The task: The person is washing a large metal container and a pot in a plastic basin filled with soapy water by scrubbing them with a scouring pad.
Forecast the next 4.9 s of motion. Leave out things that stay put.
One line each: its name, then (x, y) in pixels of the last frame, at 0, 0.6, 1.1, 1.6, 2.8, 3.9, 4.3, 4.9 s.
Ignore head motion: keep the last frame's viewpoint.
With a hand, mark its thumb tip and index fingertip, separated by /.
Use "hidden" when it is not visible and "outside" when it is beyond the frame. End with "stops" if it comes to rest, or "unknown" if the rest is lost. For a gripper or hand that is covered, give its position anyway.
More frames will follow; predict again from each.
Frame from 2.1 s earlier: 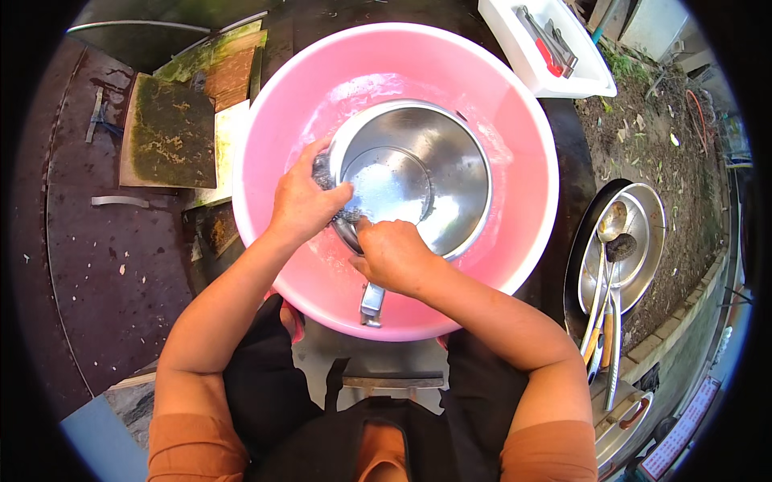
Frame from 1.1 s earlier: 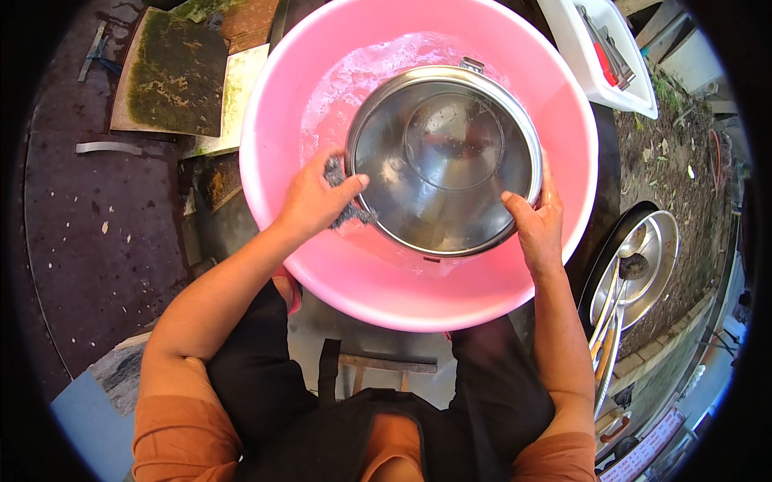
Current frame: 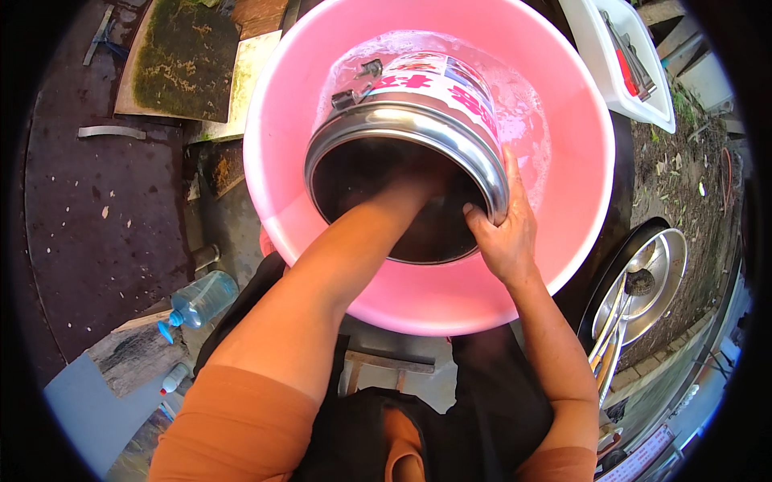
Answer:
steel container with pink label: (410, 151) (396, 146) (418, 149) (445, 124) (485, 139) (481, 126) (469, 121) (487, 109)
steel wool scouring pad: hidden hidden (414, 213) (420, 200) hidden hidden hidden (430, 88)
left hand: (452, 156)/(452, 130) (412, 119)/(416, 106) (408, 202)/(420, 179) (397, 205)/(403, 188) (466, 147)/(472, 114) (539, 140)/(551, 129) (474, 91)/(478, 79) (422, 76)/(428, 69)
right hand: (471, 209)/(512, 148) (448, 194)/(496, 125) (472, 222)/(519, 155) (472, 207)/(490, 143) (498, 176)/(513, 129) (524, 186)/(563, 142) (498, 180)/(530, 133) (508, 169)/(531, 141)

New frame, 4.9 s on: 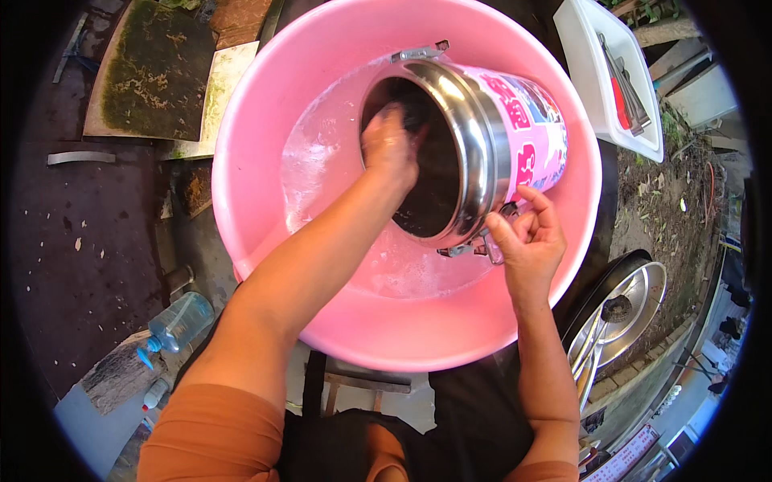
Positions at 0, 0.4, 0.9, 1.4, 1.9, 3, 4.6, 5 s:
steel container with pink label: (473, 147) (476, 162) (478, 150) (464, 145) (446, 125) (456, 173) (572, 351) (593, 424)
steel wool scouring pad: (413, 117) (397, 141) (375, 175) (351, 214) (344, 197) (326, 224) hidden hidden
left hand: (405, 105)/(412, 96) (451, 228)/(456, 212) (431, 142)/(441, 150) (380, 210)/(381, 202) (368, 209)/(361, 185) (352, 211)/(359, 188) (535, 473)/(561, 443) (550, 464)/(567, 452)
right hand: (491, 218)/(517, 187) (521, 205)/(530, 185) (478, 217)/(487, 190) (425, 216)/(440, 166) (503, 181)/(511, 173) (522, 232)/(522, 238) (542, 344)/(531, 336) (620, 426)/(609, 382)

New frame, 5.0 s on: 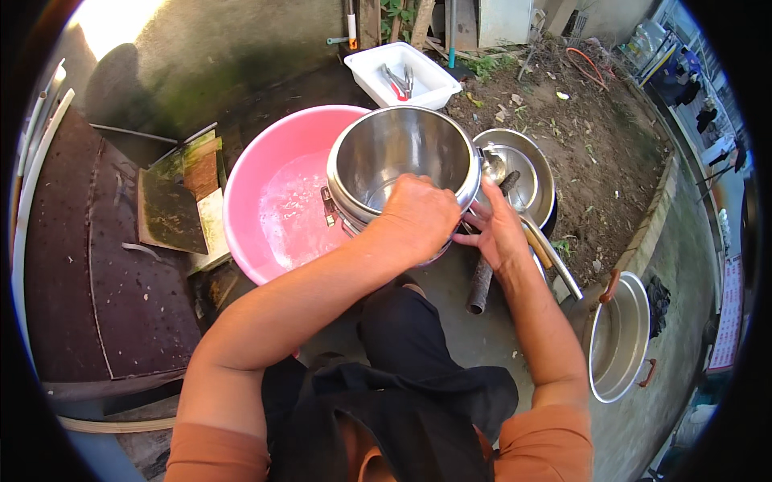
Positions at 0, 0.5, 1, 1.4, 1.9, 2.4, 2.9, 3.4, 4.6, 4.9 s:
steel container with pink label: (402, 178) (439, 194) (516, 179) (717, 353) (596, 468) (548, 449) (546, 446) (542, 442) hidden hidden
steel wool scouring pad: hidden (354, 186) (280, 219) (286, 210) (277, 207) (286, 203) (290, 192) (283, 207) (288, 203) (279, 233)
large aluminum pot with brown handles: (610, 336) (610, 336) (610, 336) (610, 336) (610, 336) (610, 336) (610, 336) (606, 339) (412, 109) (344, 148)
left hand: (435, 225)/(433, 210) (376, 180)/(379, 155) (275, 194)/(274, 180) (281, 184)/(284, 177) (278, 181)/(281, 176) (289, 174)/(291, 168) (295, 163)/(295, 160) (284, 179)/(290, 183) (288, 179)/(266, 153) (284, 213)/(279, 208)
right hand: (486, 184)/(473, 188) (485, 230)/(484, 219) (557, 264)/(568, 257) (670, 437)/(679, 427) outside (534, 465)/(528, 463) (539, 454)/(530, 447) (600, 394)/(597, 389) (488, 179)/(498, 156) (405, 177)/(406, 155)

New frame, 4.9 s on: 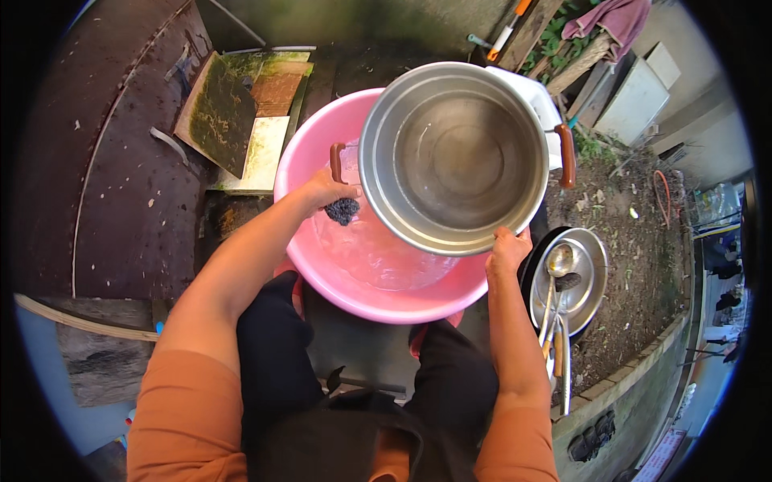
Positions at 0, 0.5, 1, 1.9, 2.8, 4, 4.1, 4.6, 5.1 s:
steel wool scouring pad: (341, 210) (350, 217) (389, 228) (465, 248) (476, 234) (351, 204) (354, 212) (372, 252) (391, 293)
large aluminum pot with brown handles: (454, 159) (406, 170) (399, 171) (422, 184) (424, 189) (413, 192) (407, 188) (410, 200) (405, 214)
left hand: (360, 193)/(355, 181) (360, 211)/(348, 189) (365, 173)/(366, 161) (449, 263)/(458, 249) (456, 246)/(466, 236) (348, 227)/(352, 225) (372, 252)/(374, 250) (377, 269)/(388, 272) (368, 290)/(380, 295)
right hand: (499, 228)/(511, 208) (454, 252)/(474, 228) (447, 237)/(456, 223) (495, 218)/(495, 211) (496, 218)/(495, 213) (504, 206)/(496, 207) (507, 195)/(498, 194) (500, 157)/(496, 163) (495, 164)/(496, 169)

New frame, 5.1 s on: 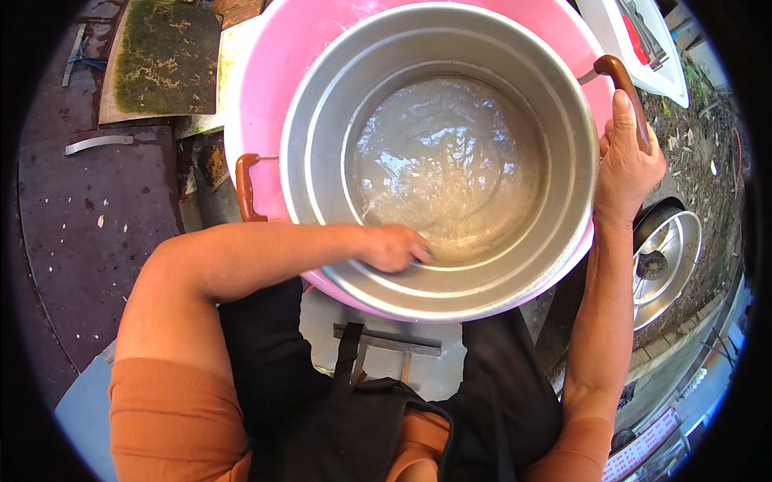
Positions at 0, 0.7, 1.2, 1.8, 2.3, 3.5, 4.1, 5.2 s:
steel wool scouring pad: (423, 254) hidden hidden hidden hidden (209, 317) (216, 317) hidden
large aluminum pot with brown handles: (439, 159) (478, 110) (544, 70) (498, 76) (449, 75) (168, 396) (168, 396) (408, 127)
left hand: (391, 252)/(409, 254) (451, 285)/(470, 269) (511, 340)/(530, 326) (405, 252)/(422, 248) (205, 171)/(205, 133) (200, 318)/(196, 306) (211, 321)/(205, 308) (342, 160)/(361, 148)
right hand: (619, 95)/(614, 98) outside unknown

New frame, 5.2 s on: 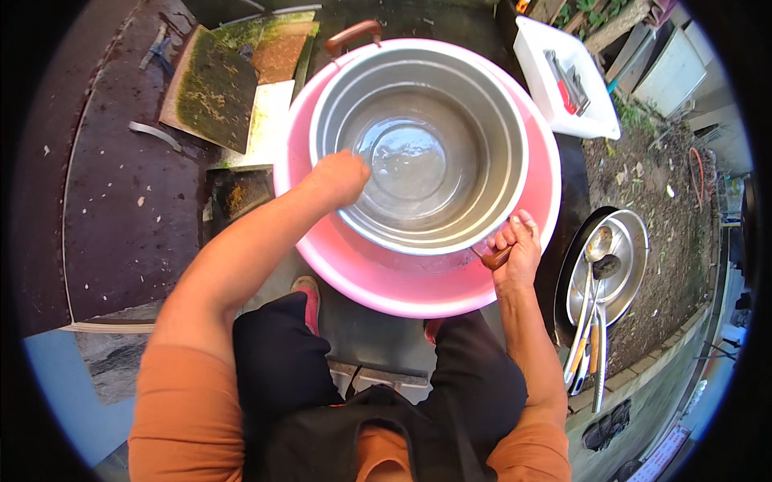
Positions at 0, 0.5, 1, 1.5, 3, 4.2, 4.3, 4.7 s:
steel wool scouring pad: hidden hidden (396, 213) hidden (421, 237) (451, 223) (438, 220) (441, 228)
large aluminum pot with brown handles: (419, 147) (432, 151) (442, 158) (430, 151) (429, 141) (447, 149) stops
left hand: (358, 192)/(369, 188) (396, 240)/(415, 227) (389, 241)/(410, 233) (418, 218)/(425, 210) (400, 235)/(413, 231) (438, 256)/(454, 226) (419, 255)/(439, 225) (413, 255)/(434, 230)
right hand: (514, 213)/(520, 209) (517, 227)/(526, 224) (525, 234)/(534, 233) (517, 227)/(529, 225) (529, 200)/(538, 196) (472, 218)/(468, 213) (471, 217)/(467, 213) (475, 225)/(479, 217)

